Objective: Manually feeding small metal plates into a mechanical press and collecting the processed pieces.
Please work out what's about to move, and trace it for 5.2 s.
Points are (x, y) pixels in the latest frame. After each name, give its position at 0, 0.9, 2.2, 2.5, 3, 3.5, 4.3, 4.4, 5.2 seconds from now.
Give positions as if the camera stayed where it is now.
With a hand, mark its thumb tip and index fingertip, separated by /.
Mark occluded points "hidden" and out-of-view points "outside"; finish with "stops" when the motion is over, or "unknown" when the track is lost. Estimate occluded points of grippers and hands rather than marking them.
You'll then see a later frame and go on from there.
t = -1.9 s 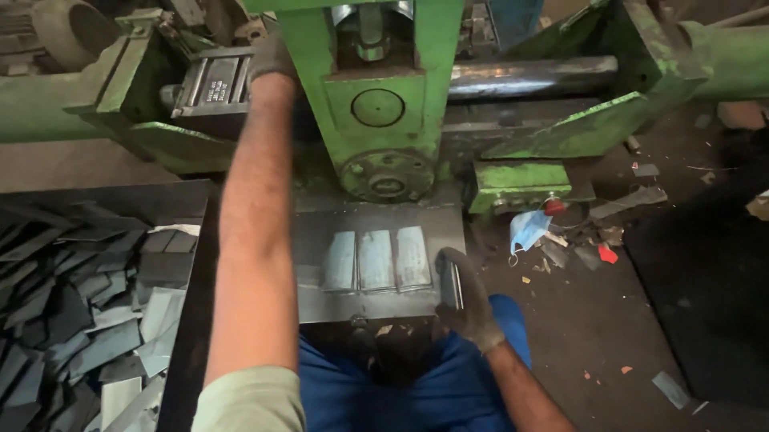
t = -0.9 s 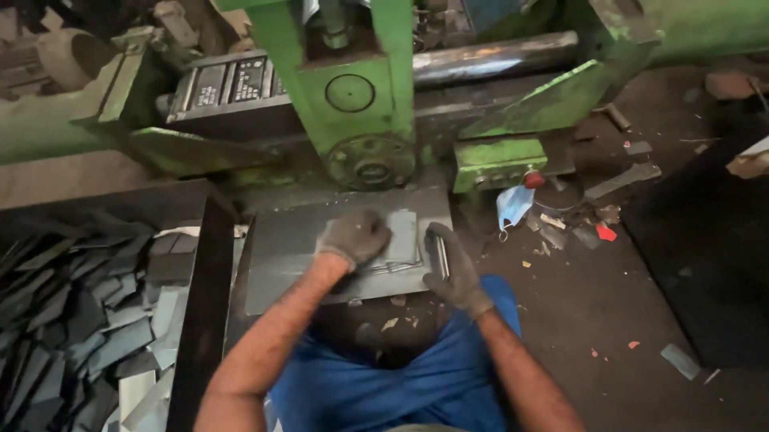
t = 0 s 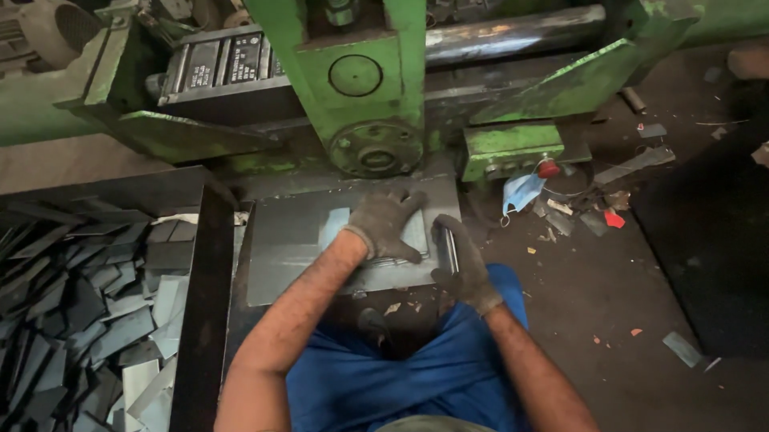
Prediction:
gray metal plate: (413, 233) (390, 229) stops
small stack of metal plates: (447, 250) (321, 327) (147, 38) (189, 51) (252, 44) hidden hidden hidden hidden
gray metal plate: hidden hidden hidden hidden hidden (275, 46) (251, 53) stops
left hand: (415, 262)/(422, 194) (308, 285)/(344, 268) (268, 263)/(246, 246) (266, 261)/(241, 244) (264, 260)/(241, 245) (260, 263)/(239, 247) (260, 262)/(238, 246) (263, 263)/(244, 247) (262, 261)/(249, 249)
right hand: (428, 270)/(444, 217) (306, 372)/(256, 298) (160, 87)/(116, 6) (205, 97)/(164, 19) (241, 50)/(208, 0) (283, 48)/(259, 12) (193, 64)/(183, 38) (179, 71)/(178, 52) (158, 222)/(138, 175)

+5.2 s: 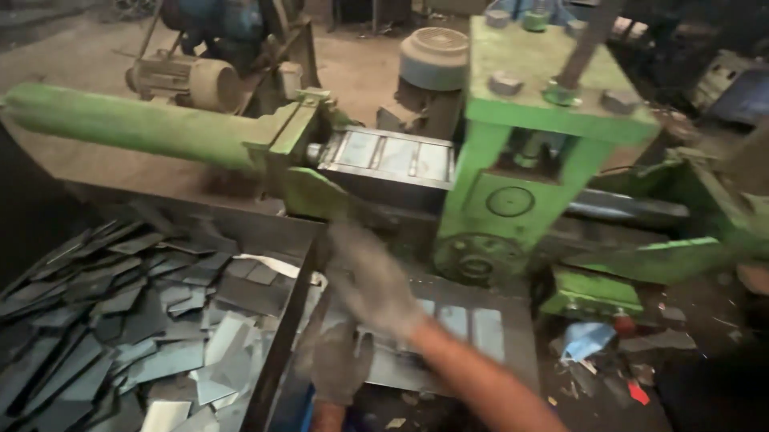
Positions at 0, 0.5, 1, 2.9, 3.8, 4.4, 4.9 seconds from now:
left hand: (370, 334)/(360, 319) (371, 333)/(359, 319) (375, 336)/(362, 322) outside (195, 429)/(210, 343) (194, 408)/(212, 362) (170, 397)/(185, 379)
right hand: (333, 273)/(335, 228) (570, 339)/(604, 328) (582, 325)/(611, 314) (533, 346)/(548, 322) (516, 360)/(535, 334) stops

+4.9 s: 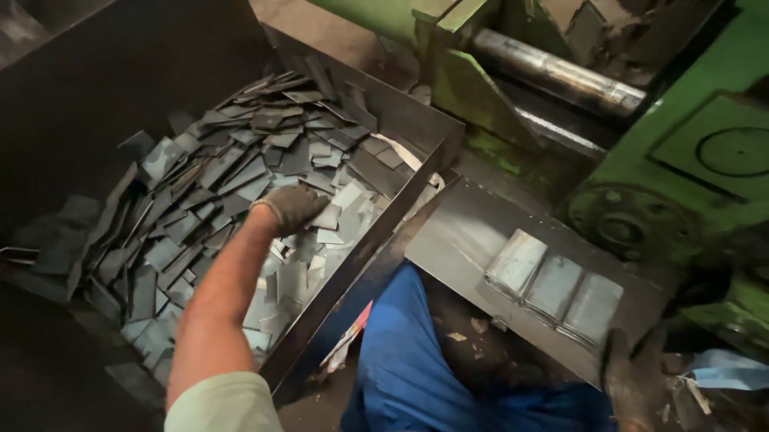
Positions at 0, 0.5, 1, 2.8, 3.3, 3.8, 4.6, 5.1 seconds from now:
gray metal plate: outside outside outside outside outside outside outside (722, 331)
bunch of metal plates, one rust-edged: (324, 216) (308, 222) (282, 211) (415, 332) (499, 372) (482, 372) (483, 241) (471, 234)
left hand: (307, 211)/(319, 204) (310, 235)/(318, 206) (287, 235)/(281, 218) (411, 336)/(421, 321) (486, 405)/(507, 383) (445, 368)/(451, 360) (488, 256)/(487, 214) (476, 249)/(470, 210)
right hand: (617, 332)/(663, 324) (613, 331)/(664, 320) (609, 332)/(663, 323) (318, 269)/(310, 236) outside/(502, 360) (512, 427)/(509, 359) outside (728, 366)/(741, 349)

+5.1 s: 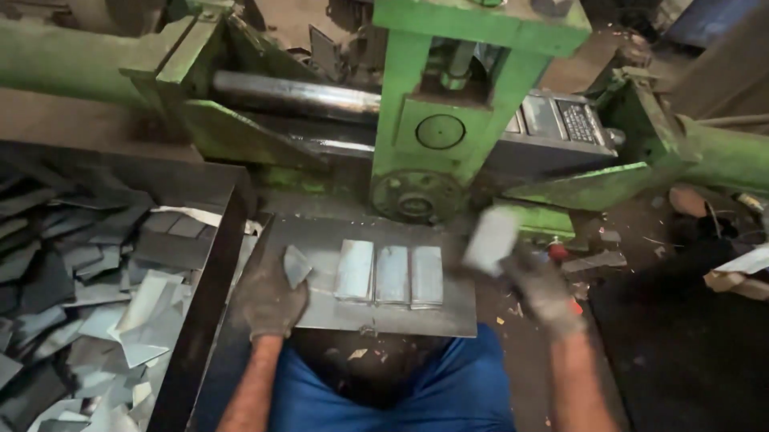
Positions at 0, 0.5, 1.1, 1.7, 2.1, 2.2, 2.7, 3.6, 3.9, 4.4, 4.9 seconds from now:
silver metal plate: (514, 122) (514, 122) (514, 122) hidden hidden hidden hidden hidden hidden (526, 148) (355, 272)
blue-gray metal plate: (541, 119) (541, 119) (541, 119) (493, 192) (466, 233) (423, 259) (389, 275) (393, 268) stops
gray metal plate: (490, 240) (425, 278) (426, 267) stops
bunch of metal plates, one rust-edged: (296, 266) (298, 271) (299, 270) (303, 266) (300, 266) (300, 266) (299, 269) (300, 266) (302, 264) (305, 264) (305, 278)
left hand: (308, 277)/(283, 245) (310, 281)/(286, 251) (315, 279)/(287, 250) (310, 276)/(292, 246) (307, 276)/(290, 246) (307, 277)/(289, 246) (309, 282)/(288, 251) (312, 279)/(287, 250) (313, 273)/(289, 246) (314, 274)/(296, 244) (318, 273)/(316, 259)
right hand: (505, 261)/(507, 244) (425, 303)/(439, 249) (486, 232)/(489, 194) (556, 96)/(567, 90) (485, 247)/(496, 214) (437, 270)/(446, 235) (393, 312)/(396, 242) (505, 100)/(514, 95) (495, 79)/(503, 76) (545, 153)/(542, 145) (364, 277)/(368, 247)

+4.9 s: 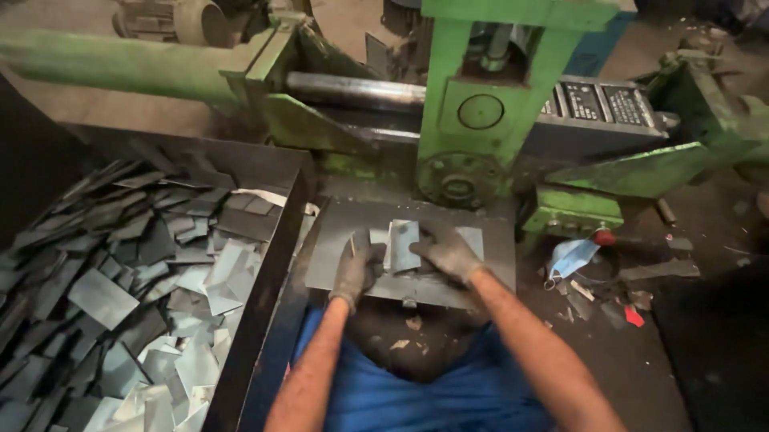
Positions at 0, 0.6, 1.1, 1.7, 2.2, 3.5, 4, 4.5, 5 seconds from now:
bunch of metal plates, one rust-edged: (359, 248) (366, 257) (364, 258) (464, 334) (543, 297) (622, 95) (605, 109) (592, 90) (594, 95)
left hand: (372, 243)/(370, 233) (368, 253)/(379, 238) (361, 253)/(373, 240) (459, 325)/(481, 316) (473, 308)/(484, 292) (362, 228)/(354, 224) (358, 235)/(353, 232) (364, 230)/(359, 230) (359, 241)/(354, 213)
right hand: (414, 247)/(419, 221) (405, 278)/(398, 217) (405, 282)/(395, 215) (459, 356)/(454, 290) (546, 314)/(536, 248) (598, 123)/(596, 80) (583, 108)/(595, 83) (584, 107)/(601, 95) (600, 86)/(602, 74)

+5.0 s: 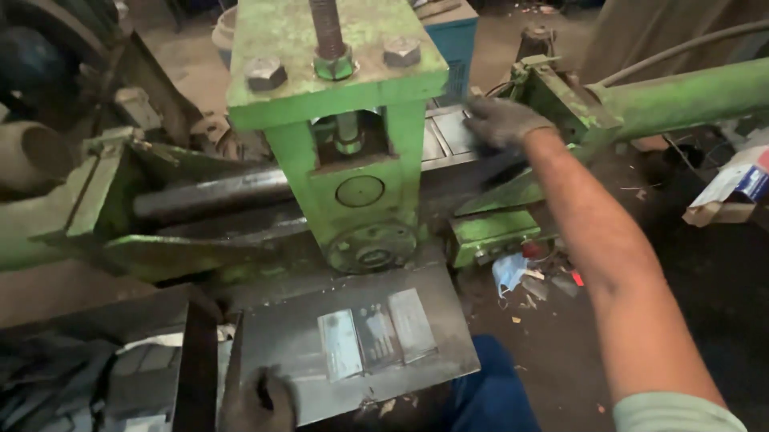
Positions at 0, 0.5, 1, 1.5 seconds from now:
left hand: (271, 378)/(257, 343) (272, 367)/(270, 370) (266, 375)/(262, 365) (271, 364)/(259, 356)
right hand: (459, 120)/(457, 104) (500, 133)/(493, 115) (505, 242)/(514, 218) (476, 264)/(498, 247)

